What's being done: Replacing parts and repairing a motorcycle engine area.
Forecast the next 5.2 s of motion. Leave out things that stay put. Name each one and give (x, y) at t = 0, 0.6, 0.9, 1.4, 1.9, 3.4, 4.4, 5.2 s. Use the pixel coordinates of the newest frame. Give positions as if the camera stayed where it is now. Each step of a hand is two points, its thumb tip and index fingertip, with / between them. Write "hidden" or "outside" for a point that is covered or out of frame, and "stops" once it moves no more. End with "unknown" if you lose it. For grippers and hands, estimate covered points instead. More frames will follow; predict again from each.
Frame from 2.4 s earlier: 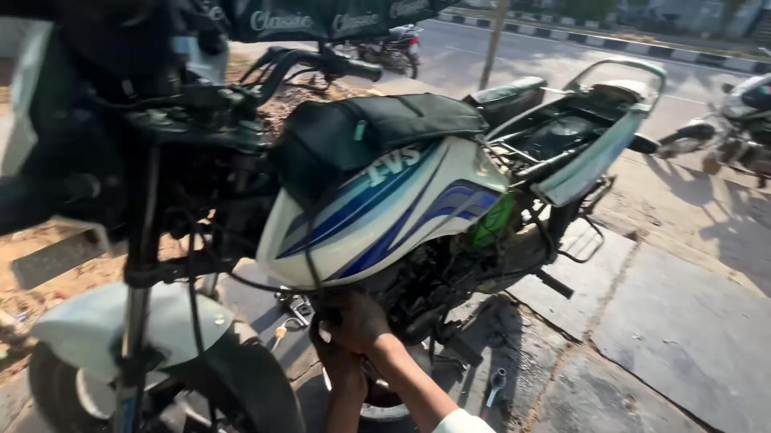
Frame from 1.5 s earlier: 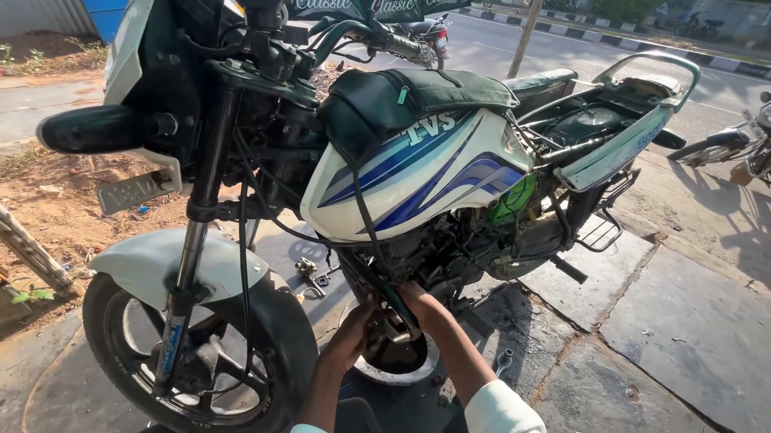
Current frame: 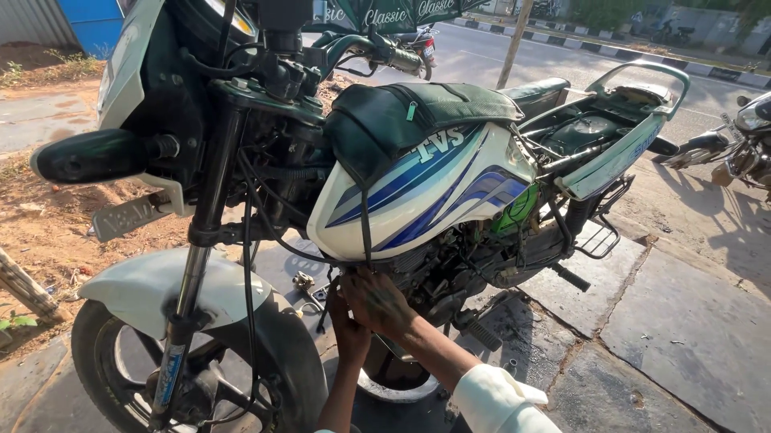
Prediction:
left hand: (369, 303)/(350, 282) (355, 301)/(356, 281) (353, 297)/(353, 282) (353, 279)/(350, 273) (349, 279)/(346, 265) (360, 271)/(351, 270) (380, 265)/(369, 255) (379, 270)/(374, 267)
right hand: (344, 292)/(348, 284) (344, 289)/(354, 289) (345, 291)/(351, 286) (389, 250)/(397, 250) (367, 275)/(362, 261) (382, 271)/(378, 260) (382, 254)/(376, 266) (387, 247)/(390, 264)

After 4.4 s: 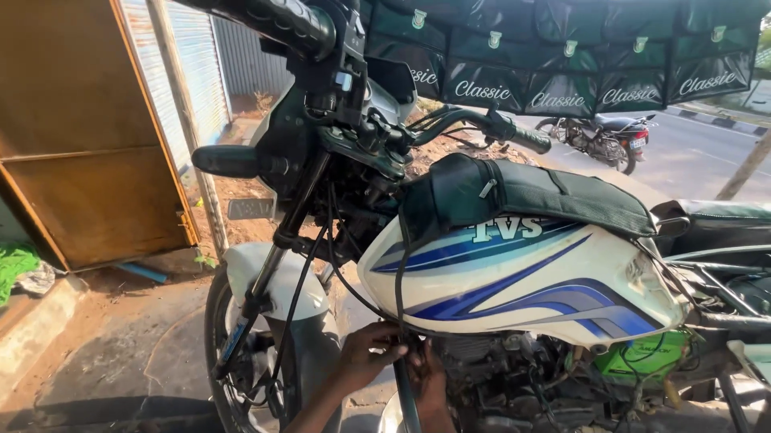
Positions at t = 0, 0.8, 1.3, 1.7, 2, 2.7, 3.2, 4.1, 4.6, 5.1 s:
left hand: (405, 354)/(402, 339) (406, 359)/(403, 353) (401, 350)/(399, 339) (399, 351)/(396, 342) (401, 353)/(398, 344) (402, 352)/(397, 348) (403, 353)/(388, 348) (405, 346)/(402, 337) (406, 345)/(405, 337) (403, 338)/(414, 337)
right hand: (430, 346)/(418, 355) (416, 339)/(411, 358) (411, 346)/(411, 331) (412, 340)/(409, 325) (414, 348)/(407, 335) (406, 349)/(403, 338) (406, 350)/(403, 352) (415, 367)/(417, 361) (419, 352)/(412, 358) (436, 339)/(420, 352)

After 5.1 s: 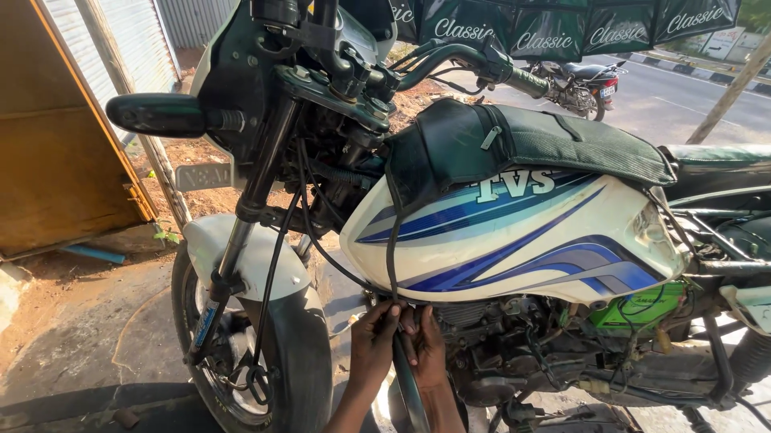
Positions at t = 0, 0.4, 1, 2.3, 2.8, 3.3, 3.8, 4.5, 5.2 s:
left hand: (397, 309)/(408, 307) (391, 307)/(403, 307) (403, 304)/(415, 309) (415, 334)/(412, 324) (426, 314)/(421, 328) unknown
right hand: (432, 308)/(415, 322) (433, 315)/(418, 328) (439, 313)/(419, 320) (445, 334)/(426, 334) outside outside outside outside outside

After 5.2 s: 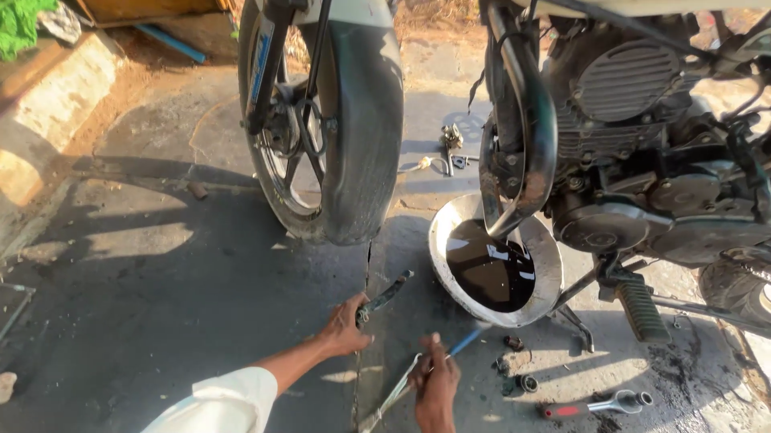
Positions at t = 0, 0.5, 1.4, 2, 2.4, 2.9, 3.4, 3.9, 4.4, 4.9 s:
blue T-handle socket wrench: (431, 364) (522, 359) (520, 357) (519, 334) (520, 338) (517, 322) (518, 329) (523, 332) (521, 325) (520, 339)
metal heel-toe gear shift lever: (366, 310) (394, 329) (400, 334) (412, 350) (416, 354) (417, 351) (415, 345) stops
left hand: (371, 332)/(368, 309) (395, 333)/(394, 308) (401, 339)/(402, 321) (411, 359)/(404, 358) (416, 366)/(404, 364) (419, 363)/(406, 358) (416, 354)/(408, 345) (427, 355)/(415, 349) (430, 365)/(416, 360) (421, 359)/(413, 337)
right hand: (442, 338)/(429, 341) (636, 365)/(605, 325) (635, 367)/(593, 332) (632, 348)/(593, 327) (601, 321)/(585, 318) (593, 301)/(573, 295) (587, 309)/(567, 300) (591, 305)/(590, 314) (604, 321)/(585, 302) (623, 335)/(586, 307)

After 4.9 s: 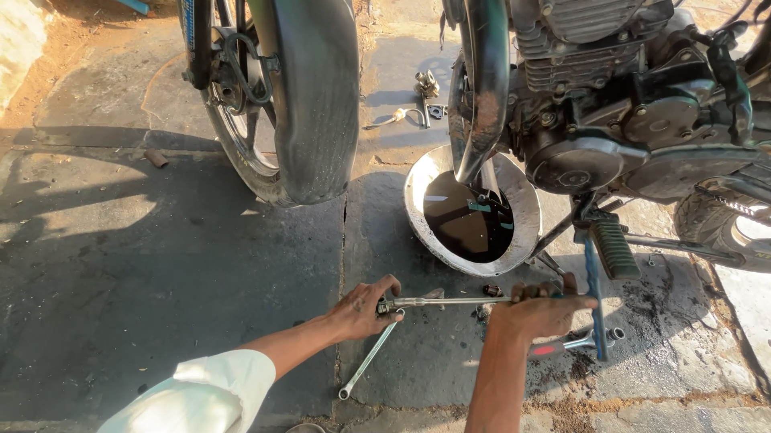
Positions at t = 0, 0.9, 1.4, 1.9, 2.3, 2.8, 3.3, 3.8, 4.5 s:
blue T-handle socket wrench: (496, 301) (439, 317) stops
metal heel-toe gear shift lever: (385, 306) (410, 278) (472, 271) (511, 260) (585, 204) (583, 220) (564, 219) (575, 220) (585, 222)
left hand: (398, 321)/(391, 300) (404, 286)/(409, 267) (478, 286)/(476, 270) (506, 273)/(508, 265) (619, 216)/(611, 202) (570, 229)/(567, 237) (561, 226)/(565, 231) (562, 222)/(567, 226) (568, 229)/(570, 233)
right hand: (598, 297)/(564, 270) (421, 289)/(430, 268) (528, 277)/(525, 267) (589, 216)/(601, 234) (638, 263)/(610, 264) (681, 267)/(695, 274) (657, 252)/(666, 258) (659, 249)/(663, 250) (677, 239)/(670, 240)

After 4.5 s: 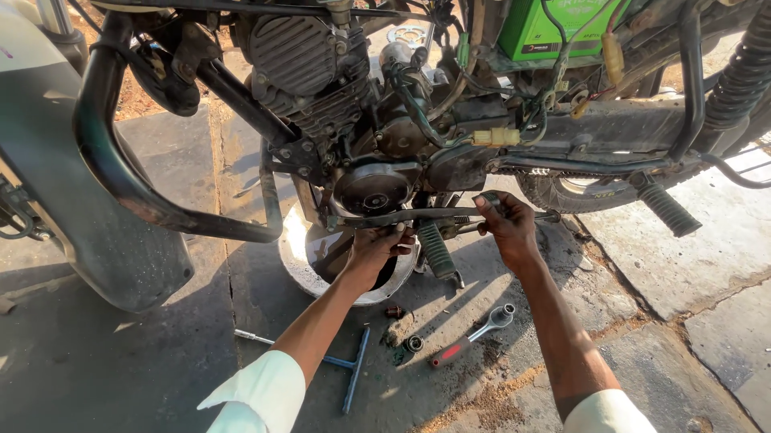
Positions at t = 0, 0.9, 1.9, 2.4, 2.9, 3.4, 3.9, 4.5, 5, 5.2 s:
left hand: (403, 227)/(407, 228) (398, 228)/(403, 226) (398, 229)/(397, 223) (397, 234)/(395, 228) (365, 248)/(348, 227) (381, 244)/(360, 236) (416, 226)/(352, 159) (412, 233)/(355, 160) (410, 230)/(361, 162) (408, 237)/(354, 165)
right hand: (478, 201)/(478, 201) (465, 222)/(478, 216) (463, 215)/(478, 214) (455, 221)/(476, 222) (457, 216)/(483, 218) (454, 217)/(482, 220) (453, 211)/(480, 215) (455, 215)/(482, 231) (457, 213)/(470, 215) (462, 201)/(473, 206)

